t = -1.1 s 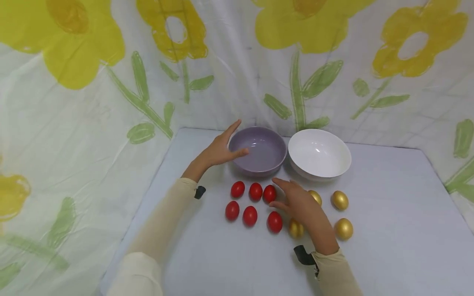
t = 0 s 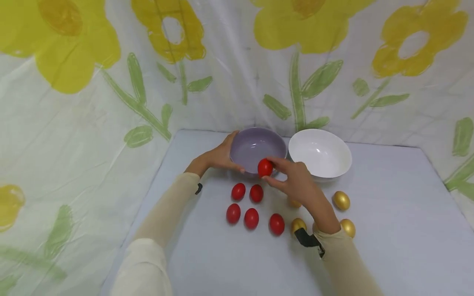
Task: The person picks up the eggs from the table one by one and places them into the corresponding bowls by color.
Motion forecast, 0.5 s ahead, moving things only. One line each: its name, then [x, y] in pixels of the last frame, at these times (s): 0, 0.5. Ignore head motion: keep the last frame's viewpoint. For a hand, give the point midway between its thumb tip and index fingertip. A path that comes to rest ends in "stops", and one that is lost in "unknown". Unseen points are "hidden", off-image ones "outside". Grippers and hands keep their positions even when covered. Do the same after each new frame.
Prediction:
red egg: [265, 168] [252, 147]
right hand: [261, 171] [249, 147]

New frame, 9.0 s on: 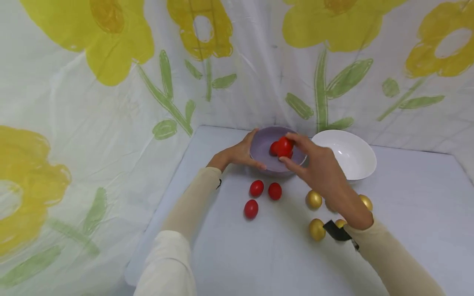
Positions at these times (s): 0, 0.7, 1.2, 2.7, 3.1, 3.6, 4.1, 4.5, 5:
red egg: [284, 146] [267, 140] [266, 144] [269, 144] stops
red egg: [275, 191] [275, 191] [275, 191] [275, 191] [275, 191] [276, 191] [279, 192] [280, 186] [277, 153]
right hand: [280, 152] [263, 141] [261, 145] [286, 139] [274, 179] [271, 193] [275, 196] [277, 189] [274, 155]

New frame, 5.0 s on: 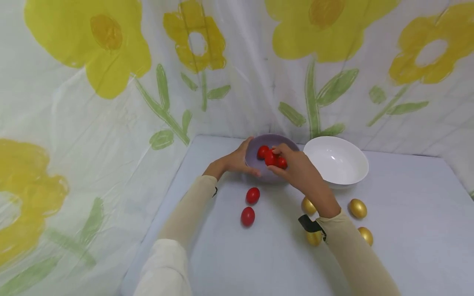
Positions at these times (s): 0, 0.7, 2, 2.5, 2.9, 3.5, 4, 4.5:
red egg: [271, 159] [257, 161] stops
right hand: [268, 161] [254, 164] [257, 152] [274, 150] [258, 197] [245, 217] stops

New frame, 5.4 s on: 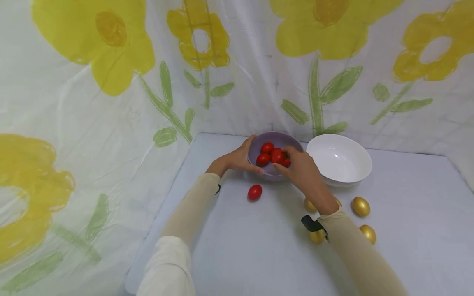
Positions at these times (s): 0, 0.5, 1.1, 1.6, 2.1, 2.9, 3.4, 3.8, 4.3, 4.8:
red egg: [278, 155] [270, 161] [271, 163] [272, 163] [276, 164] stops
red egg: [255, 192] [255, 192] [255, 192] [255, 192] [255, 192] [255, 192] [255, 192] [254, 192] [256, 192] [270, 182]
right hand: [274, 159] [267, 166] [268, 166] [271, 165] [275, 147] [252, 193] [253, 196] [253, 194] [254, 194] [267, 183]

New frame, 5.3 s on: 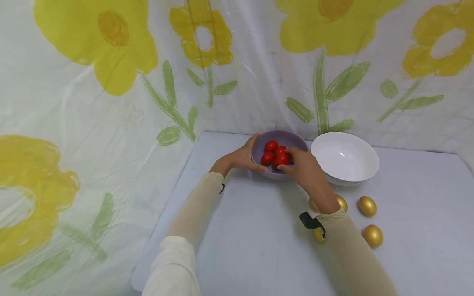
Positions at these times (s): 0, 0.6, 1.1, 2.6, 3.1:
red egg: [282, 159] [270, 163] [268, 164] [274, 166] [274, 166]
right hand: [279, 160] [267, 168] [265, 167] [352, 116] [364, 141]

